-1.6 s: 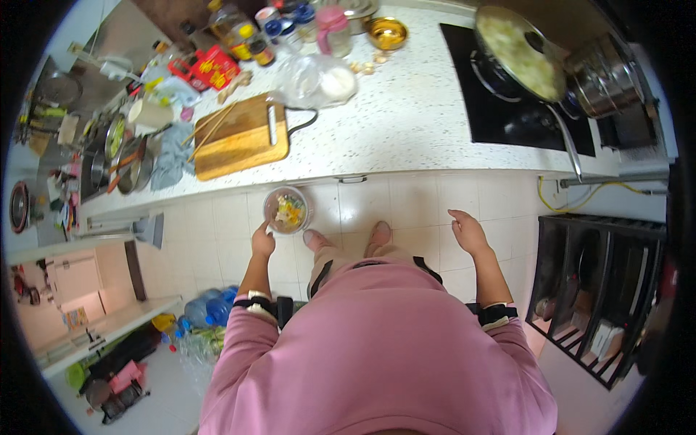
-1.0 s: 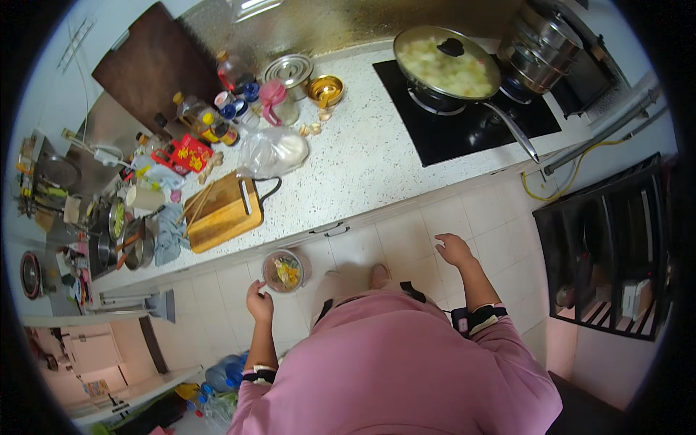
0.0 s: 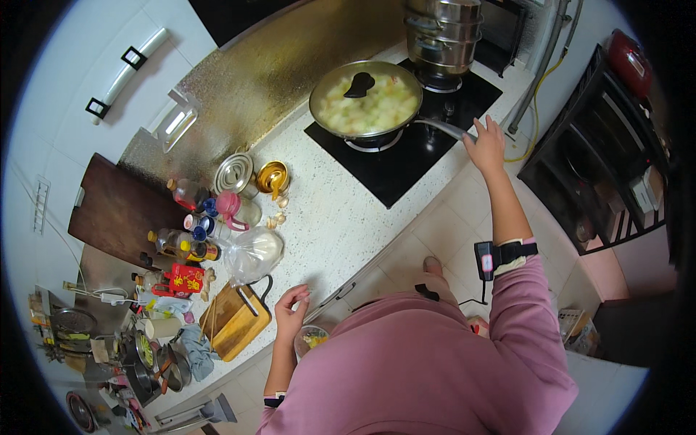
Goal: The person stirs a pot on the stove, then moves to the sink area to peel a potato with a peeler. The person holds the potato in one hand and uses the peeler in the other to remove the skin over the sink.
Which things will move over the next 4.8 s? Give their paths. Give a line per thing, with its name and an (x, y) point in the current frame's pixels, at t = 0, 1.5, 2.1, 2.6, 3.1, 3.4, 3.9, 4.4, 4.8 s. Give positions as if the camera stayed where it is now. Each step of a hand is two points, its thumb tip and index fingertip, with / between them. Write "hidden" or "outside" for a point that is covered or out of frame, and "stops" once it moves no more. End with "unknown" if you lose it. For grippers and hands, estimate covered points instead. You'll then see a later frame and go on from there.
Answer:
frying pan with glass lid: (365, 100) (372, 97) stops
left hand: (307, 300)/(305, 288) (387, 261)/(384, 254) (390, 256)/(387, 250) (392, 255)/(389, 249) (383, 137)/(378, 126) (367, 97)/(361, 85) (360, 99)/(359, 88) (362, 99)/(359, 85) (363, 185)/(354, 171)
right hand: (467, 137)/(478, 119) (448, 141)/(436, 139) (450, 139)/(436, 135) (449, 129)/(435, 128) (450, 129)/(435, 128) (450, 130)/(436, 128) (446, 134)/(434, 129) (448, 131)/(435, 128) (460, 146)/(446, 154)

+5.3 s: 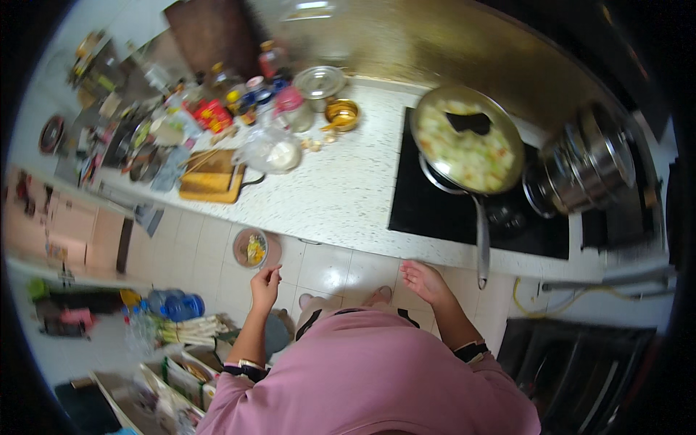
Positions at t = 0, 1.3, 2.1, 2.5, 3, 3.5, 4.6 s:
left hand: (275, 272)/(279, 268) (173, 290)/(175, 287) (134, 278)/(135, 277) (129, 246)/(131, 244) (121, 184)/(122, 181) (154, 134)/(157, 122) (151, 148)/(157, 144)
right hand: (412, 262)/(404, 265) (220, 238)/(221, 238) (149, 245)/(152, 241) (136, 219)/(140, 222) (127, 171)/(128, 172) (134, 180)/(134, 181) (145, 184)/(144, 188)

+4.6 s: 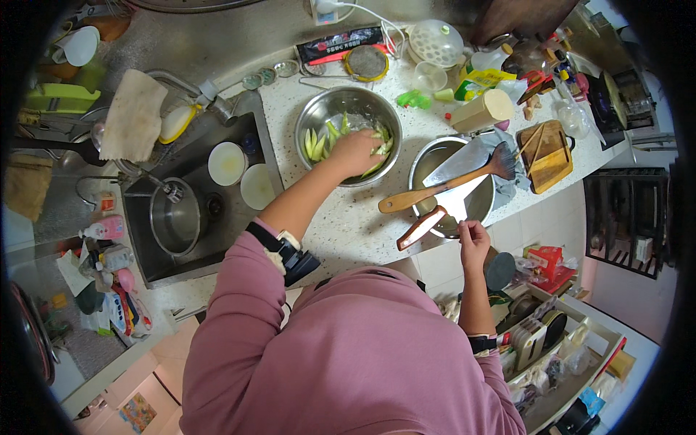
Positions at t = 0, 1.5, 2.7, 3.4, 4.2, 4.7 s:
wooden spatula: (450, 184) (450, 184) (450, 184) (457, 172) (544, 201) (575, 215)
left hand: (379, 158)/(379, 143) (346, 168)/(361, 158) (339, 162)/(338, 148) (425, 185)/(428, 170) (500, 232)/(515, 214) (534, 185)/(535, 163)
right hand: (462, 222)/(460, 229) (460, 220)/(460, 229) (456, 235)/(452, 227) (524, 271)/(522, 264) (515, 234)/(506, 224) (564, 233)/(559, 230)

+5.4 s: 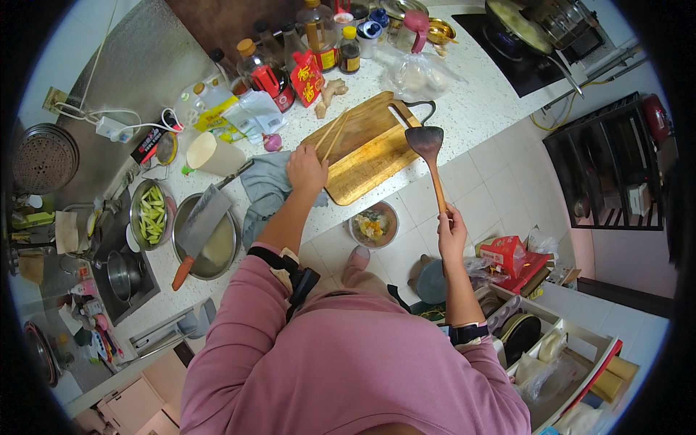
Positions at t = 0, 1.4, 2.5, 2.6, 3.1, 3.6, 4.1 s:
wooden spatula: (435, 177) (396, 127) (388, 116) (388, 116) (393, 122) stops
pair of wooden chopsticks: (332, 134) (346, 130) (359, 129) stops
left hand: (323, 161)/(313, 151) (327, 152)/(325, 150) (320, 189)/(313, 167) (311, 206)/(305, 186) (246, 326)/(243, 322) (233, 373)/(225, 367) (194, 342)/(187, 335)
right hand: (441, 216)/(443, 206) (410, 146)/(416, 140) (401, 142)/(410, 128) (405, 145)/(414, 130) (369, 271)/(365, 261) (263, 308)/(259, 300) (203, 303)/(201, 301)

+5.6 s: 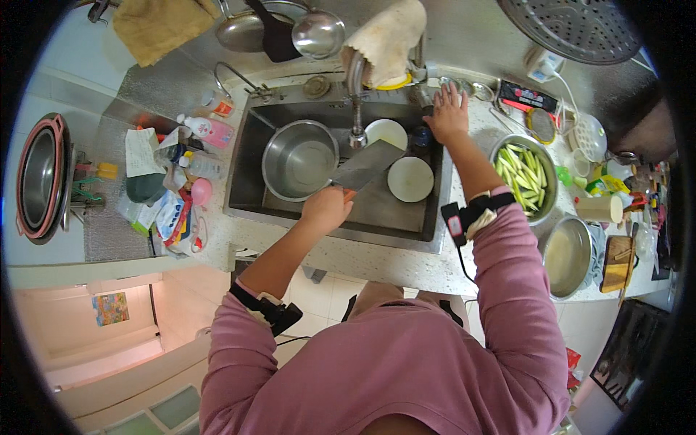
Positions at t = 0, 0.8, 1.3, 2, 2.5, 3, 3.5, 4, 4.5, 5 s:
cleaver with wooden handle: (361, 169) (360, 161) (360, 162) (352, 180) (367, 166) (363, 169) (355, 188) (375, 198) (592, 303) (649, 258)
left hand: (349, 205)/(339, 198) (351, 197)/(340, 191) (353, 195)/(341, 190) (350, 215)/(338, 208) (360, 194)/(346, 188) (343, 178)/(359, 184) (340, 203)/(337, 216) (356, 222)/(352, 221) (561, 319)/(570, 307) (648, 248)/(652, 247)
right hand: (427, 119)/(439, 93) (401, 134)/(412, 104) (419, 111)/(435, 105) (365, 177)/(369, 160) (435, 116)/(437, 128) (442, 101)/(440, 117) (422, 139)/(424, 140) (448, 247)/(450, 223) (591, 313)/(610, 303) (653, 282)/(654, 281)

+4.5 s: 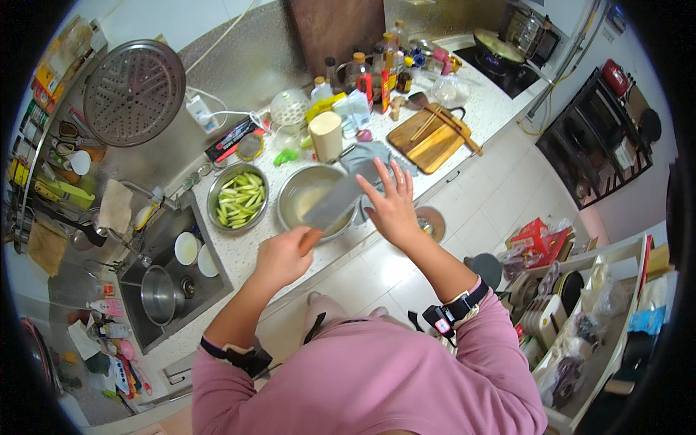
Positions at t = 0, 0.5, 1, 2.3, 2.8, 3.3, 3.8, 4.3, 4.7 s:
cleaver with wooden handle: (335, 204) (397, 96) (367, 17) (405, 42) (360, 35) (360, 50) (361, 59) (359, 58) (349, 59)
large dark wooden cutting board: (337, 33) (337, 33) (337, 33) (335, 31) (336, 14) stops
left hand: (308, 249)/(308, 233) (358, 98)/(361, 92) (341, 26)/(337, 19) (298, 45)/(301, 56) (323, 37)/(315, 31) (333, 49)/(331, 44) (338, 55)/(336, 51) (335, 63)/(335, 65) (338, 33)/(332, 30)
right hand: (371, 207)/(361, 180) (438, 96)/(439, 95) (399, 8)/(399, 5) (441, 19)/(439, 16) (386, 16)/(385, 13) (384, 35)/(385, 37) (382, 45)/(381, 53) (400, 38)/(397, 40) (417, 129)/(413, 121)

